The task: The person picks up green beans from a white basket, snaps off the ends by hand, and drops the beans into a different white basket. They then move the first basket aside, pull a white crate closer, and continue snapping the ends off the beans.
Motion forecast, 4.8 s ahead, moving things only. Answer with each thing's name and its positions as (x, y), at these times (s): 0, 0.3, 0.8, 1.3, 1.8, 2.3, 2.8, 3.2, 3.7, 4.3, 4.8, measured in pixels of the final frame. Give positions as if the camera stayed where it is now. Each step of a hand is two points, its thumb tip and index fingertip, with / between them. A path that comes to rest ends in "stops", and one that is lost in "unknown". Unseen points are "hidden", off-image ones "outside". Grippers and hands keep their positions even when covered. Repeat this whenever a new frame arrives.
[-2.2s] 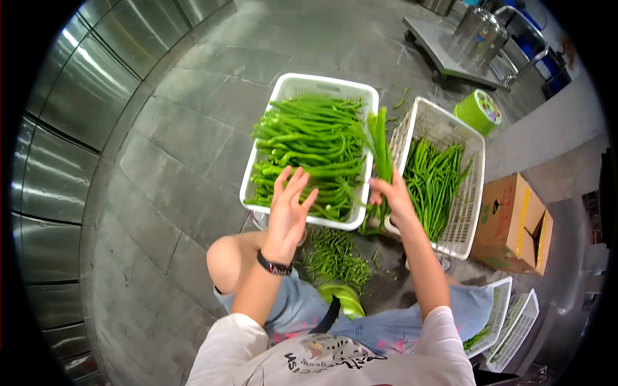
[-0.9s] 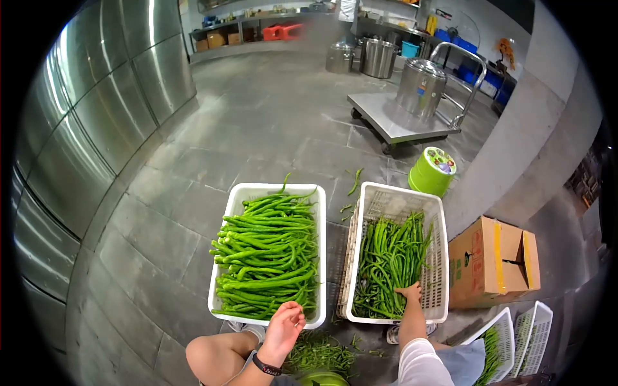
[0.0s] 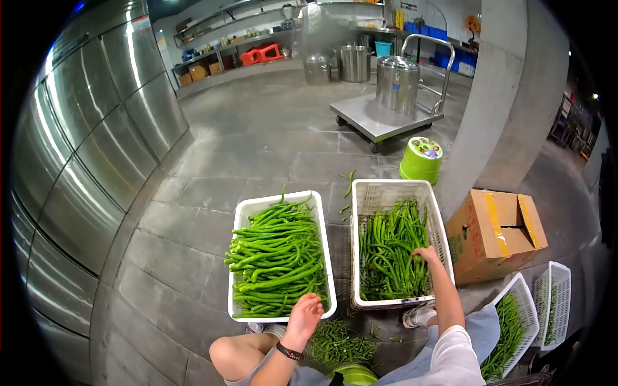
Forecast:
bunch of long green pods: (419, 255) (427, 244) (441, 229) (444, 223) (425, 271) (331, 324) (317, 336) (312, 327) (317, 323) (327, 316) (307, 318)
left hand: (314, 300)/(313, 296) (316, 303)/(315, 300) (323, 306)/(322, 302) (324, 303)/(323, 301) (364, 313)/(380, 321) (331, 309)/(336, 296) (317, 314)/(326, 316) (311, 305)/(314, 305) (314, 300)/(323, 294) (336, 318)/(339, 313) (307, 300)/(310, 296)
right hand: (413, 252)/(416, 253) (423, 234)/(424, 236) (441, 219)/(439, 222) (441, 216)/(440, 218) (422, 270)/(416, 275) (338, 346)/(337, 330) (328, 345)/(330, 321) (367, 320)/(365, 314) (345, 369)/(336, 349) (351, 306)/(346, 308) (364, 315)/(367, 310)

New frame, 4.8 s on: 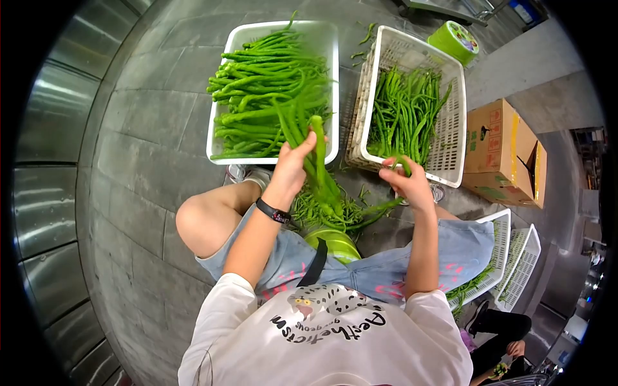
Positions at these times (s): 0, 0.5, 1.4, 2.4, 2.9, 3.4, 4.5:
bunch of long green pods: (309, 159) (310, 161) (288, 145) (254, 91) (308, 144) (370, 157) (390, 196)
left hand: (313, 133)/(317, 130) (315, 136)/(317, 133) (289, 126)/(289, 124) (237, 59)/(240, 65) (281, 85)/(294, 93) (328, 148)/(349, 162) (343, 196)/(340, 183)
right hand: (383, 171)/(385, 166) (348, 186)/(351, 184) (352, 203)/(358, 200) (399, 185)/(397, 190) (367, 167)/(366, 148) (363, 153)/(366, 145) (379, 198)/(380, 188)

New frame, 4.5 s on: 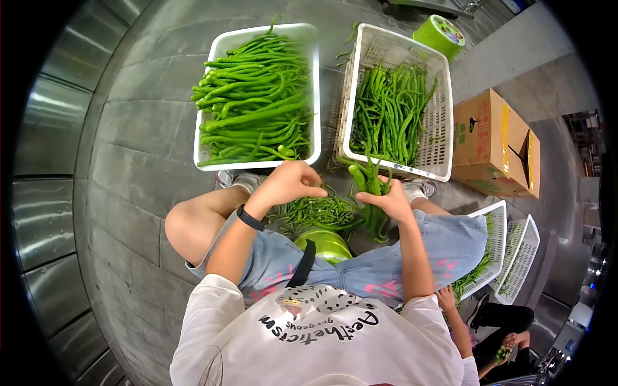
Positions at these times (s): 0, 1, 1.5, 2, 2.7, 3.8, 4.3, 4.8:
bunch of long green pods: (371, 193) (358, 196) (354, 200) (349, 205) (345, 205) (337, 174) (330, 175) (336, 177)
left hand: (322, 196)/(319, 183) (334, 188)/(331, 165) (340, 184)/(341, 184) (348, 204)/(351, 192) (348, 199)/(344, 204) (345, 163)/(352, 165) (345, 183)/(349, 173) (350, 186)/(354, 180)
right hand: (360, 196)/(361, 186) (346, 198)/(349, 190) (338, 200)/(343, 194) (337, 205)/(342, 193) (337, 208)/(345, 201) (342, 202)/(340, 189) (374, 163)/(372, 162) (368, 171)/(362, 176)

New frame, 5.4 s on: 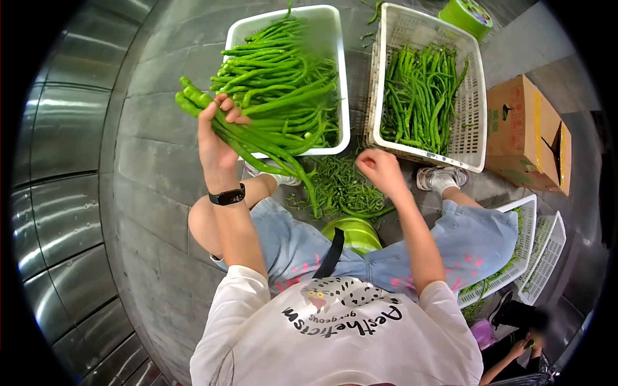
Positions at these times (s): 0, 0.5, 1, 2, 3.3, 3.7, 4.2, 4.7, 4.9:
bunch of long green pods: (237, 130) (215, 135) (258, 51) hidden hidden hidden hidden hidden hidden
small bunch of long green pods: hidden hidden hidden (440, 108) (334, 171) (274, 137) (295, 133) (317, 142) (319, 142)
left hand: (211, 106)/(222, 97) (185, 114)/(194, 113) (253, 43)/(228, 59) (306, 83)/(311, 65) (331, 136)/(340, 136) (273, 120)/(283, 120) (304, 124)/(311, 124) (329, 145)/(330, 148) (330, 145)/(332, 147)
right hand: (361, 163)/(362, 161) (323, 131)/(332, 123) (417, 158)/(416, 159) (429, 117)/(437, 106) (357, 198)/(347, 193) (376, 207)/(391, 202) (368, 215)/(371, 213) (359, 217)/(363, 206) (358, 220)/(363, 215)

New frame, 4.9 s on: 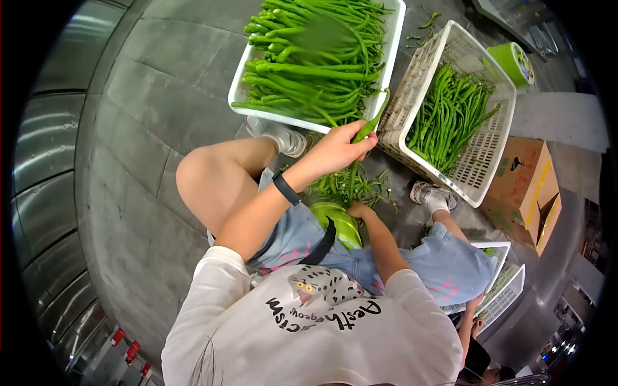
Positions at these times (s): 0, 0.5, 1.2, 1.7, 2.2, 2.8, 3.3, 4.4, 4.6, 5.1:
small bunch of long green pods: (363, 132) (364, 135) (387, 183) (373, 176) (368, 185) (374, 155) (412, 182) (413, 163) (420, 157) (428, 170)
left hand: (375, 141)/(372, 142) (373, 140)/(369, 145) (400, 208)/(407, 195) (374, 193)/(391, 177) (377, 199)/(405, 183) (398, 176)/(408, 165) (402, 198)/(417, 180) (416, 189)/(421, 164) (427, 183)/(433, 158) (430, 142)/(430, 154)
right hand: (345, 210)/(350, 207) (376, 199)/(375, 206) (361, 230)/(370, 225) (412, 197)/(414, 180) (405, 191)/(408, 196) (396, 231)/(395, 209) (422, 192)/(425, 182) (404, 208)/(406, 207) (388, 225)/(395, 201) (426, 171)/(419, 170)

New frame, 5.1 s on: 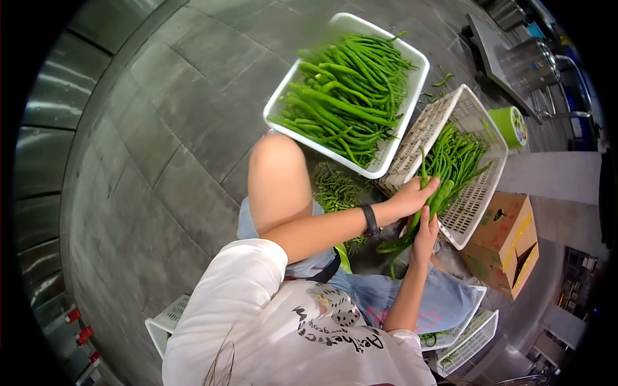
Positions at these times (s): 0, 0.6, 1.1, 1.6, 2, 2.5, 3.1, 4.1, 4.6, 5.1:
small bunch of long green pods: (425, 210) (354, 78) (374, 83) stops
single long green pod: hidden (366, 150) (358, 140) (399, 179) (405, 190) (404, 58) hidden hidden hidden hidden
bunch of long green pods: hidden hidden hidden hidden hidden hidden (428, 202) (486, 178) (404, 174) (390, 195)
left hand: (438, 183)/(435, 194) (336, 88)/(358, 106) (330, 87)/(353, 90) (410, 169)/(412, 168) (409, 184)/(405, 191) (374, 214)/(366, 195) (372, 201)/(379, 182) (408, 184)/(415, 169) (409, 200)/(415, 157) (394, 215)/(400, 190)
right hand: (429, 207)/(422, 206) (359, 49)/(372, 34) (388, 191)/(383, 187) (392, 202)/(399, 184) (409, 201)/(403, 197) (389, 44)/(411, 36) (430, 204)/(424, 195) (483, 170)/(491, 165) (395, 180)/(411, 159) (409, 198)/(409, 192)

